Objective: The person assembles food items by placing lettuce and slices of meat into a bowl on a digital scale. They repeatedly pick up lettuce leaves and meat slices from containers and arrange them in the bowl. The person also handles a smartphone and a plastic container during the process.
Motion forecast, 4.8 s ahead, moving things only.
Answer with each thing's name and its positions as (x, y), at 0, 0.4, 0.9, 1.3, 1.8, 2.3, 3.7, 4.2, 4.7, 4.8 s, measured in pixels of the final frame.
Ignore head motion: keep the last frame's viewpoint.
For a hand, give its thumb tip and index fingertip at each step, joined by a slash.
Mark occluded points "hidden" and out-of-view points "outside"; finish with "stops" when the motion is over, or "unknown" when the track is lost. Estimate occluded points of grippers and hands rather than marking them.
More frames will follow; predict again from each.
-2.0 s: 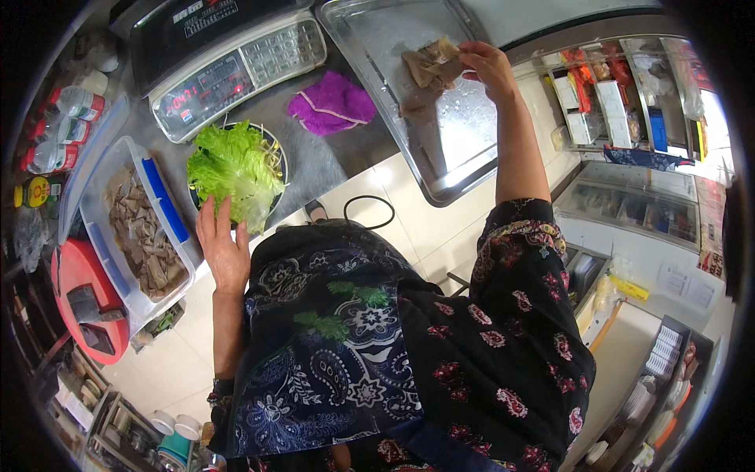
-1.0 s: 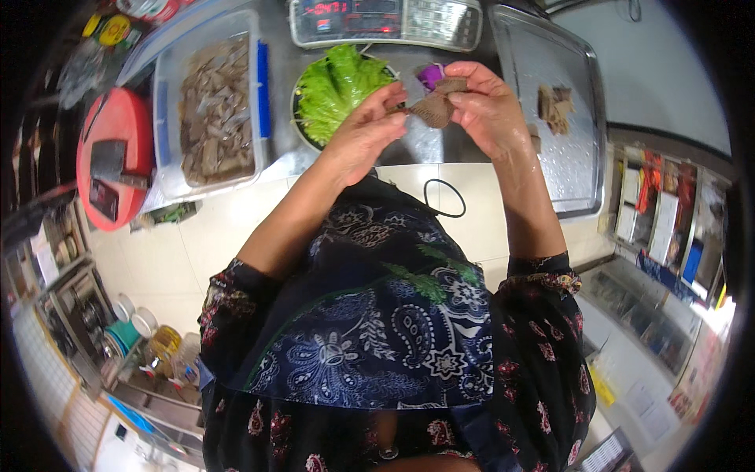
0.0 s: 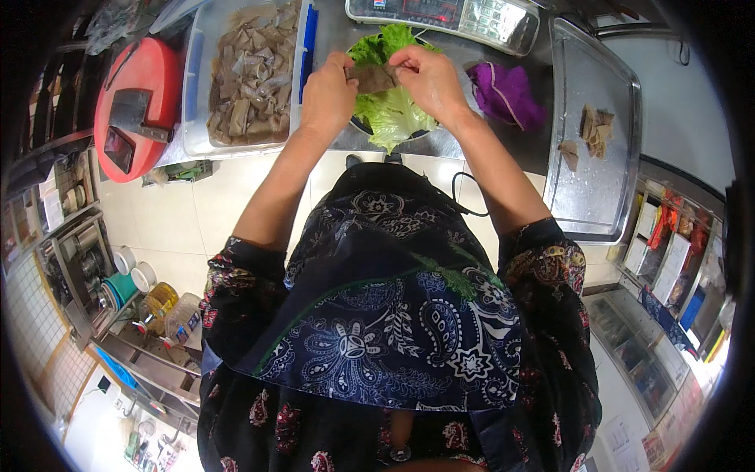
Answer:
light brown tripe slice: hidden hidden hidden hidden hidden (590, 117) (593, 121) (622, 132) (416, 122) (396, 121)
left hand: (351, 81)/(347, 65) (351, 79)/(342, 63) (397, 128)/(397, 63) (393, 121)/(396, 56) (379, 126)/(391, 60) (381, 127)/(382, 81) (370, 125)/(377, 86) (384, 126)/(386, 96) (413, 121)/(414, 119) (388, 124)/(390, 124)
right hand: (400, 70)/(392, 62) (394, 69)/(389, 58) (429, 110)/(409, 52) (427, 111)/(406, 53) (432, 112)/(428, 57) (584, 123)/(590, 118) (590, 136)/(591, 128) (632, 132)/(631, 122) (430, 127)/(419, 106) (408, 119)/(399, 101)

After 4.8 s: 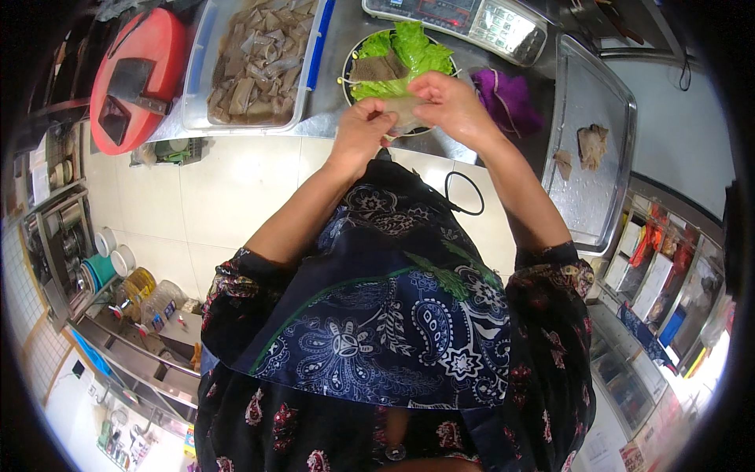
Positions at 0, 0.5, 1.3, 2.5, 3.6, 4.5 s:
light brown tripe slice: (403, 112) (372, 88) (371, 87) (362, 85) hidden (376, 79)
left hand: (395, 115)/(396, 114) (352, 93)/(343, 84) (360, 103)/(359, 95) (350, 94)/(348, 81) (388, 93)/(378, 85) (353, 102)/(354, 96)
right hand: (415, 111)/(408, 93) (388, 79)/(386, 66) (395, 83)/(385, 71) (387, 96)/(379, 84) (394, 93)/(391, 79) (388, 118)/(377, 105)

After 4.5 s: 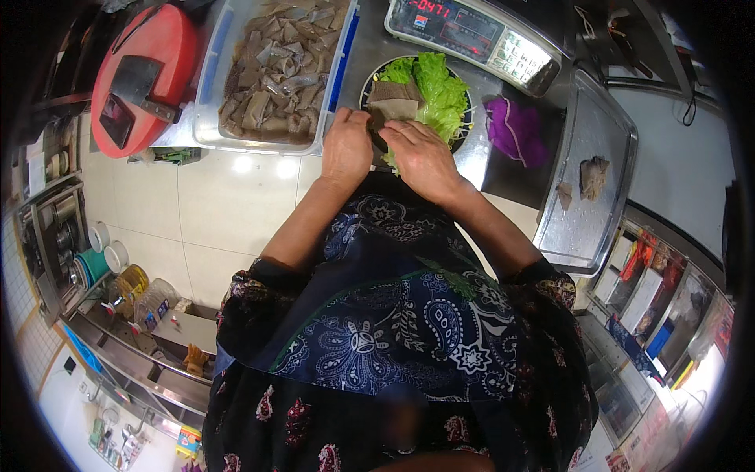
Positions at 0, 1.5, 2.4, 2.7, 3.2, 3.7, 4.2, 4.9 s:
light brown tripe slice: (393, 110) (395, 112) (406, 86) (410, 76) stops
pale thin tripe slice: hidden hidden hidden hidden (592, 174) (603, 179) (432, 110) (414, 110)
left hand: (364, 126)/(365, 119) (379, 122)/(371, 120) (357, 114)/(352, 118) (342, 96)/(349, 97) (374, 115)/(362, 94) (396, 127)/(403, 116) (394, 142)/(400, 120) (392, 150)/(398, 129)
right hand: (399, 146)/(390, 133) (412, 129)/(409, 123) (396, 127)/(388, 111) (442, 126)/(436, 115) (587, 166)/(594, 162) (611, 176)/(612, 173) (418, 96)/(422, 92) (413, 93)/(415, 88)

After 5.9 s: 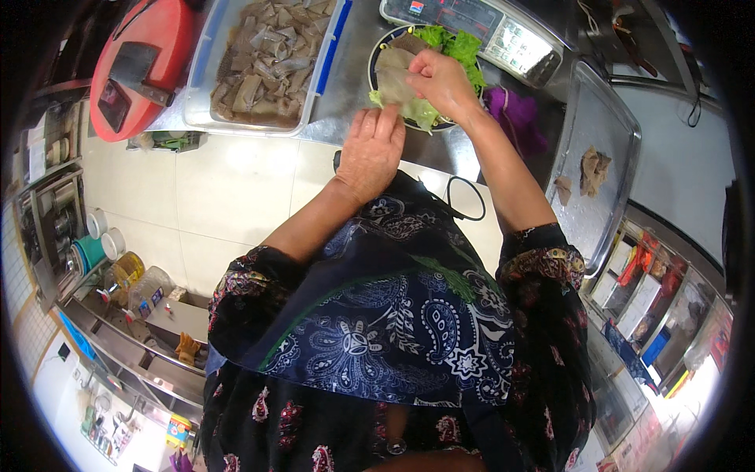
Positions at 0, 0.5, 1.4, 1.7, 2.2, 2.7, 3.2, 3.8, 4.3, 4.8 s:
blue-rimmed bowl with lettuce: (425, 77) (425, 77) (432, 84) (416, 89) stops
pale thin tripe slice: (395, 84) (411, 88) (386, 72) stops
tan tripe slice: hidden hidden hidden (604, 162) (596, 157) (613, 145) (416, 135) (404, 137) (398, 136) (404, 132)
left hand: (394, 141)/(399, 115) (409, 130)/(412, 108) (376, 114)/(369, 74) (371, 135)/(382, 105) (371, 136)/(381, 105) (375, 128)/(381, 101) (410, 95)/(428, 96) (405, 146)/(415, 131) (397, 149)/(393, 121) (415, 146)/(411, 122)
right hand: (409, 79)/(413, 74) (427, 85)/(429, 79) (458, 112)/(477, 97) (577, 164)/(583, 157) (594, 166)/(594, 163) (626, 151)/(624, 144) (437, 139)/(432, 124) (403, 144)/(400, 122) (412, 147)/(405, 124) (407, 135)/(406, 126)

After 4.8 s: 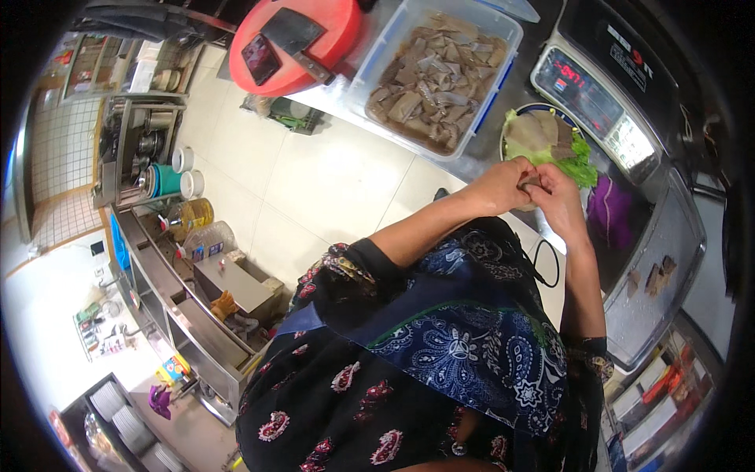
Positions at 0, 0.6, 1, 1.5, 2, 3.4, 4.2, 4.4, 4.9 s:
tan tripe slice: (527, 184) (531, 185) (523, 165) (522, 153) (523, 153) (526, 129) stops
left hand: (533, 199)/(534, 179) (511, 184)/(518, 171) (503, 162)/(507, 147) (504, 145)/(504, 130) (499, 150)/(495, 141) (513, 151)/(510, 146) (523, 148)/(523, 149) (521, 144)/(523, 147) (516, 142)/(517, 139)
right hand: (528, 188)/(529, 180) (535, 182)/(539, 176) (536, 170)/(539, 171) (539, 162)/(541, 160) (546, 158)/(551, 151) (528, 180)/(533, 157) (539, 162)/(542, 154) (542, 161)/(545, 151) (540, 166)/(537, 154)

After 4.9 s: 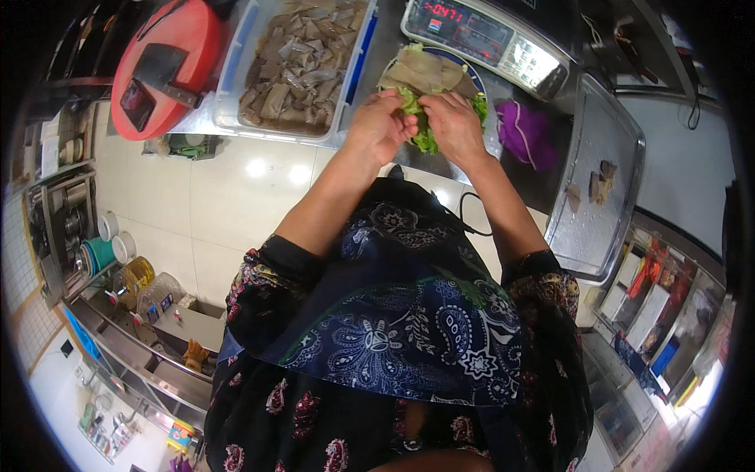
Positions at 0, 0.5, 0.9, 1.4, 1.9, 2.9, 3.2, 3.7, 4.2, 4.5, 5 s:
grey-brown tripe slice: hidden hidden hidden hidden (595, 191) (600, 157) (456, 131) (418, 131) (407, 114) (404, 106) (405, 108)
left hand: (397, 96)/(398, 93) (396, 115)/(398, 107) (398, 137)/(398, 121) (397, 130)/(395, 116) (394, 132)/(397, 119) (438, 138)/(442, 131) (440, 95)/(470, 114) (400, 111)/(422, 113) (388, 114)/(384, 117) (381, 100)/(370, 87) (383, 106)/(383, 88)
right hand: (431, 112)/(424, 101) (420, 118)/(407, 96) (409, 121)/(402, 105) (582, 181)/(588, 172) (594, 191)/(598, 189) (616, 168)/(624, 153) (482, 151)/(472, 137) (440, 119)/(436, 120) (428, 107)/(433, 103) (420, 96)/(427, 93) (425, 97)/(434, 86)

